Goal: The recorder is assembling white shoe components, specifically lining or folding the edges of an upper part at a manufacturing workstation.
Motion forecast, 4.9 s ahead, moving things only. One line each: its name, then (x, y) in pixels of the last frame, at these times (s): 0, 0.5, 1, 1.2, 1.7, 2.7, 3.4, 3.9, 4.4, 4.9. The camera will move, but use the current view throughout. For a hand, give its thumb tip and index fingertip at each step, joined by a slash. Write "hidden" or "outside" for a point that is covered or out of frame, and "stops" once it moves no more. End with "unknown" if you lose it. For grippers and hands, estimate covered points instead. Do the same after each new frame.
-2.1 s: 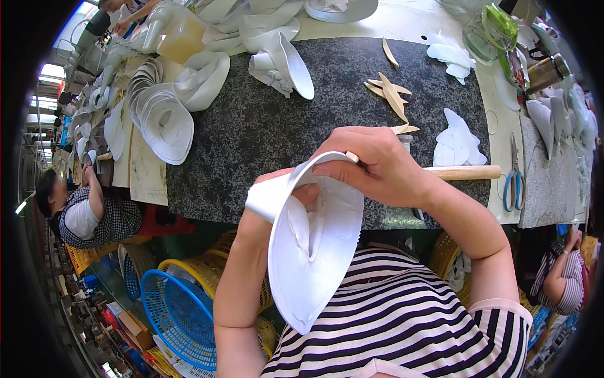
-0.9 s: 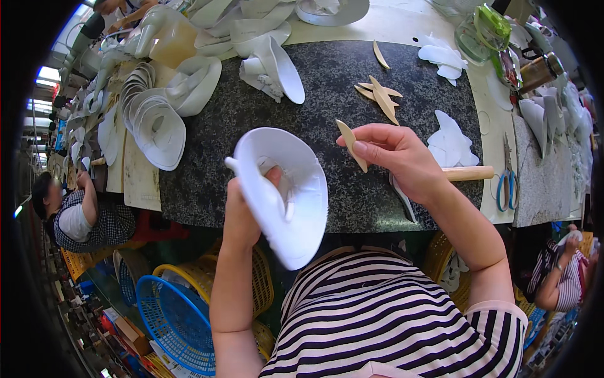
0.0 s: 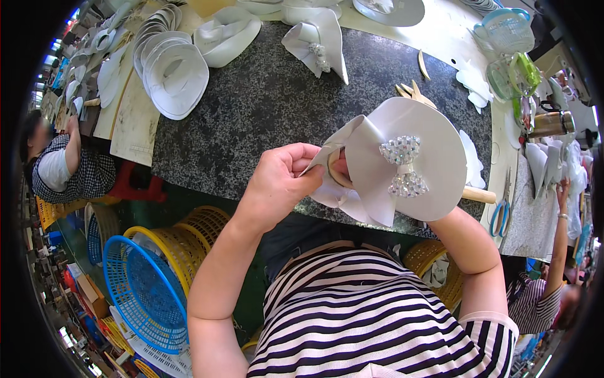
white shoe upper with rhinestone bow: (389, 163) (389, 158) (298, 185) (311, 171) (385, 156) (393, 179) (361, 199) (369, 195) (370, 197) (363, 201)
left hand: (325, 169)/(333, 157) (324, 165)/(334, 154) (315, 164)/(321, 156) (319, 168)/(323, 159) (324, 164)/(324, 157) (331, 159)/(334, 150) (318, 169)/(321, 153) (327, 174)/(322, 157) (324, 175)/(320, 158) (321, 169)/(325, 154)
right hand: (355, 180)/(344, 156) (361, 180)/(349, 147) (360, 170)/(360, 154) (362, 164)/(364, 149) (351, 166)/(338, 141) (354, 181)/(345, 147) (350, 206)/(331, 178) (353, 182)/(339, 169) (358, 207)/(342, 179) (346, 207)/(333, 181)

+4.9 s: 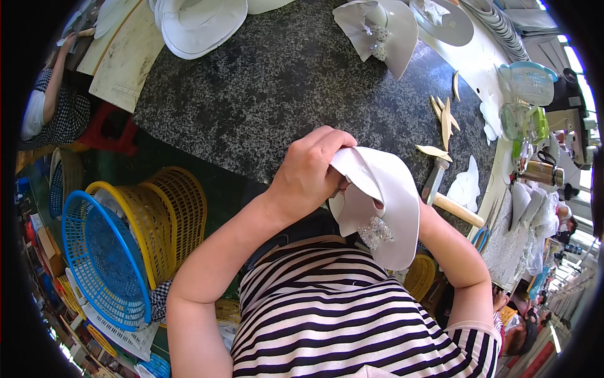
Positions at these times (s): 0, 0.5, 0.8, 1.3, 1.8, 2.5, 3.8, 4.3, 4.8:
white shoe upper with rhinestone bow: (377, 201) (382, 202) (378, 204) (384, 159) (341, 110) (344, 153) (400, 180) (386, 102) (389, 103)
left hand: (342, 158)/(352, 144) (343, 160)/(354, 144) (343, 162)/(351, 144) (324, 141)/(332, 122) (319, 139)/(325, 140) (362, 187)/(364, 167) (369, 151)/(360, 153) (334, 113)/(323, 106) (333, 137)/(353, 106)
right hand: (355, 204)/(344, 173) (359, 211)/(350, 176) (368, 218)/(368, 181) (355, 216)/(350, 189) (464, 171)/(466, 152) (377, 174)/(381, 134) (403, 157)/(382, 141) (448, 137)/(418, 111) (431, 109)/(414, 96)

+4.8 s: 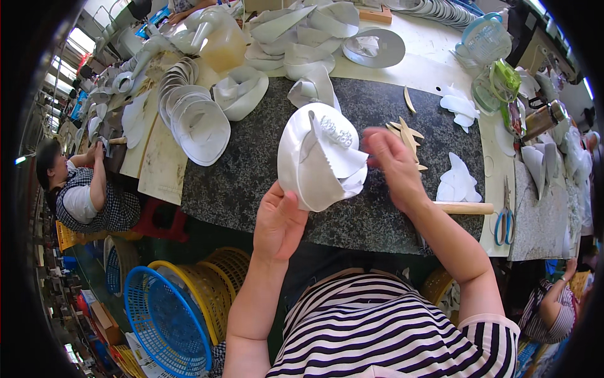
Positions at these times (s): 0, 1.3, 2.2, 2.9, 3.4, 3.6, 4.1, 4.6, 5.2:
white shoe upper with rhinestone bow: (321, 157) (332, 138) (341, 156) (336, 161) (329, 168) (329, 168) (331, 181) (362, 201) (329, 172)
left hand: (284, 195)/(304, 168) (314, 175)/(315, 138) (342, 197)/(338, 159) (340, 203)/(331, 171) (337, 210)/(330, 180) (325, 200)/(323, 175) (301, 205)/(305, 176) (325, 211)/(333, 183) (315, 198)/(318, 179)
right hand: (369, 139)/(358, 135) (359, 189)/(370, 163) (375, 204)/(374, 192) (364, 207)/(366, 195) (358, 214)/(360, 198) (359, 210)/(362, 198) (394, 182)/(395, 167) (376, 218)/(363, 199) (387, 159)/(389, 152)

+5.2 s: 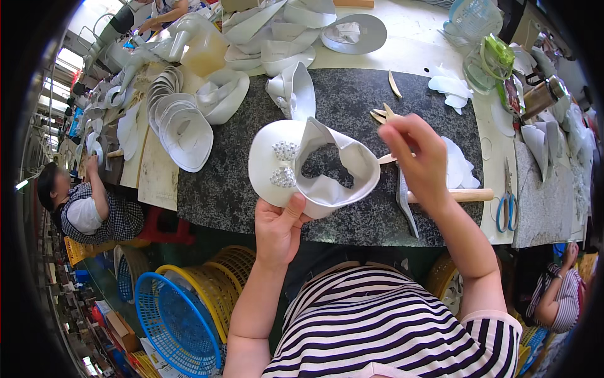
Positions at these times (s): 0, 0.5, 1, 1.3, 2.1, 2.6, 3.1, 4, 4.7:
white shoe upper with rhinestone bow: (311, 167) (322, 165) (316, 163) (326, 182) (354, 187) (316, 176) (321, 170) (322, 187) (315, 180)
left hand: (298, 195)/(301, 175) (296, 193)/(294, 168) (302, 198)/(292, 171) (295, 207)/(301, 176) (322, 216)/(316, 196) (299, 202)/(294, 182) (312, 193)/(306, 183) (308, 198)/(307, 175) (305, 200)/(299, 177)
right hand: (371, 149)/(373, 141) (348, 206)/(342, 193) (333, 201)/(333, 190) (356, 222)/(350, 211) (346, 174)/(339, 175) (345, 224)/(347, 199) (337, 214)/(335, 194) (340, 195)/(334, 178) (328, 206)/(330, 194)

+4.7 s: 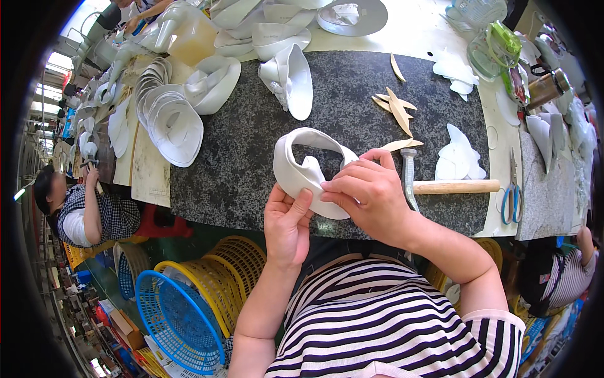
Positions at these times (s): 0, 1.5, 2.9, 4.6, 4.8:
white shoe upper with rhinestone bow: (313, 172) (317, 175) (320, 182) (334, 178) (334, 170)
left hand: (303, 193)/(295, 168) (291, 201)/(283, 168) (318, 229)/(324, 209) (339, 227)/(337, 205) (336, 217)/(337, 198)
right hand: (328, 200)/(330, 187) (318, 194)/(325, 182) (373, 215)/(357, 196) (364, 214)/(346, 195) (376, 210)/(356, 193)

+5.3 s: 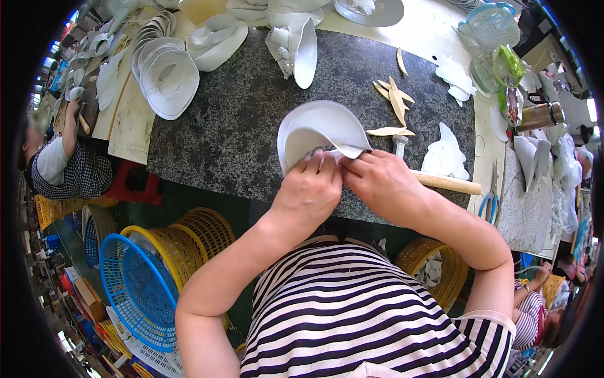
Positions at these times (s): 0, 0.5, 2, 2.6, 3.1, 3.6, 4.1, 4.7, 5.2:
white shoe upper with rhinestone bow: (321, 137) (300, 134) (301, 163) (325, 156) (313, 153) (308, 150) (315, 143) (314, 144) (319, 161)
left hand: (324, 182)/(332, 167) (318, 147)/(317, 145) (329, 190)/(337, 171) (328, 200)/(329, 176) (311, 196)/(317, 174) (309, 189)/(315, 177) (308, 189)/(318, 175) (310, 189)/(318, 177) (313, 208)/(317, 186)
right hand: (357, 188)/(353, 179) (351, 202)/(333, 178) (341, 215)/(331, 193) (354, 197)/(337, 171) (356, 203)/(337, 176) (349, 198)/(337, 172) (351, 196)/(334, 173) (339, 187)/(334, 176) (344, 199)/(328, 177)

